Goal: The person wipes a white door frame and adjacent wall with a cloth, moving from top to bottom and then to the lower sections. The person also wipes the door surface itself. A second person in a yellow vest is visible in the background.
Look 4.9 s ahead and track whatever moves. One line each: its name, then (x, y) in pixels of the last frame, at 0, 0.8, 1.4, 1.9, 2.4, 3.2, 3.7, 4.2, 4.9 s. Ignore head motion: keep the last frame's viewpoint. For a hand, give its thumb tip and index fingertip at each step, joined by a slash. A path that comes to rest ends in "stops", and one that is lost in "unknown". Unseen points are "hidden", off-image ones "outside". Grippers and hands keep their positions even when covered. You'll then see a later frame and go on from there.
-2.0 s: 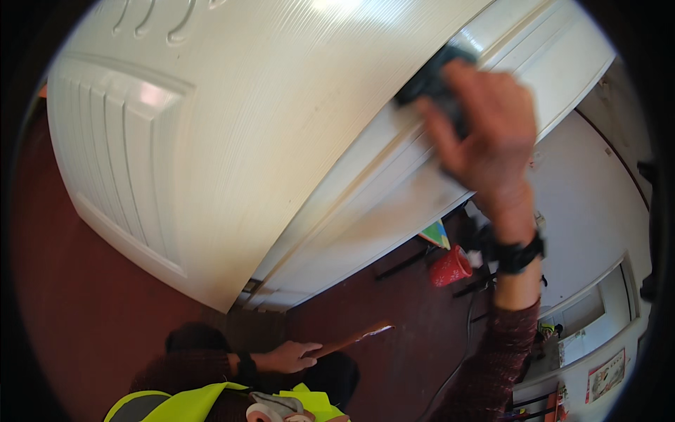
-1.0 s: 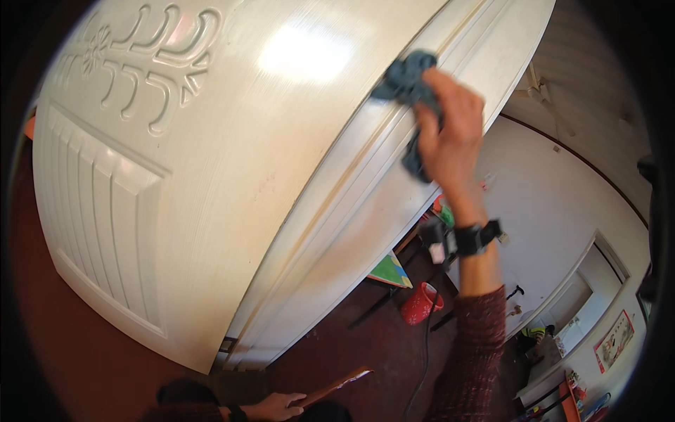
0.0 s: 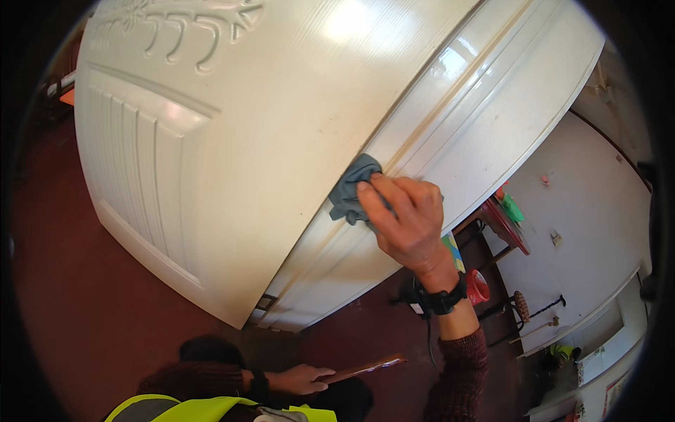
blue-grey cloth: (355, 190) (345, 176) (279, 192) (366, 214) (292, 272) (284, 305) (284, 302) (302, 275) (301, 296)
flat brown wooden stick: (356, 370) (356, 368) (354, 360) (354, 368) (348, 380) (346, 392) (348, 401) (357, 410) (351, 416)
left hand: (327, 387)/(334, 370) (327, 385)/(335, 369) (325, 379)/(332, 362) (326, 386)/(335, 368) (327, 394)/(338, 376) (329, 403)/(341, 389) (327, 410)/(342, 395) (323, 420)/(340, 407) outside/(332, 415)
right hand: (383, 202)/(366, 180) (338, 195)/(360, 155) (289, 220)/(278, 207) (376, 222)/(383, 194) (297, 286)/(289, 272) (275, 316)/(276, 309) (272, 309)/(273, 304) (305, 287)/(300, 282) (285, 306)/(287, 302)

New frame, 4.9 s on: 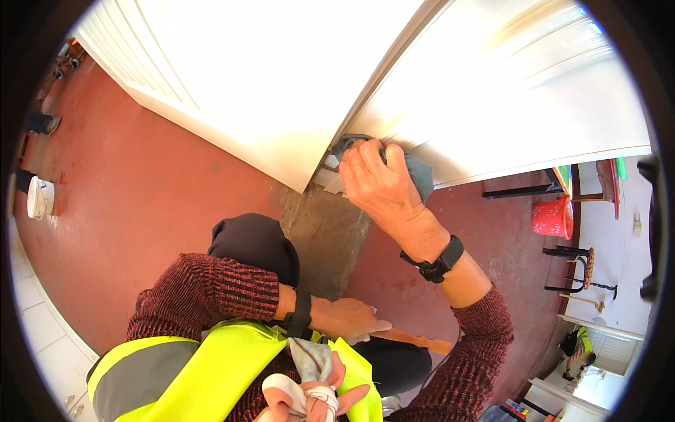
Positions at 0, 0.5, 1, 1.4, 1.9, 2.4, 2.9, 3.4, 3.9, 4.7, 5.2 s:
blue-grey cloth: (390, 160) (404, 158) (585, 302) (539, 179) (416, 163) (351, 230) (356, 190) (403, 226) (340, 198) (352, 198) (364, 228)
flat brown wooden stick: (406, 339) (418, 321) (461, 271) (467, 163) (375, 152) (380, 148) (304, 163) (353, 145) (317, 133) (376, 153) (295, 161)
left hand: (364, 341)/(386, 329) (375, 330)/(398, 310) (405, 300)/(416, 274) (415, 286)/(428, 257) (395, 259)/(405, 225) (398, 260)/(409, 228) (377, 286)/(391, 243) (378, 282)/(399, 247) (372, 264)/(384, 225) (390, 289)/(403, 253) (364, 284)/(378, 238)
right hand: (363, 171)/(367, 165) (419, 185)/(417, 174) (599, 312)/(598, 303) (534, 180)/(567, 181) (411, 174)/(407, 172) (356, 218)/(358, 213) (369, 187)/(366, 177) (411, 211)/(409, 208) (362, 196)/(359, 195) (360, 182)/(354, 175) (366, 209)/(366, 205)

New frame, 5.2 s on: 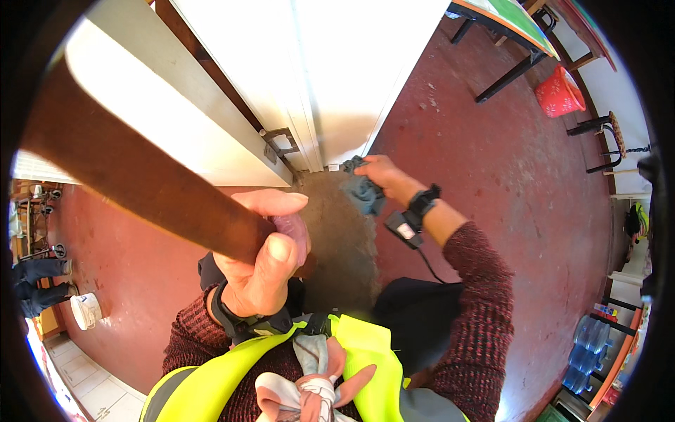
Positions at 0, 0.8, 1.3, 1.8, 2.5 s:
blue-grey cloth: (363, 188) (325, 190) (307, 190) (316, 200) (295, 191)
flat brown wooden stick: (137, 177) (157, 194) (144, 219) (147, 196) (141, 177)
left hand: (275, 248)/(285, 191) (271, 240)/(281, 184) (255, 246)/(269, 193) (257, 239)/(267, 186) (243, 229)/(259, 184)
right hand: (354, 169)/(355, 165) (326, 174)/(328, 167) (316, 172)/(312, 171) (318, 181)/(322, 178) (303, 171)/(300, 168)

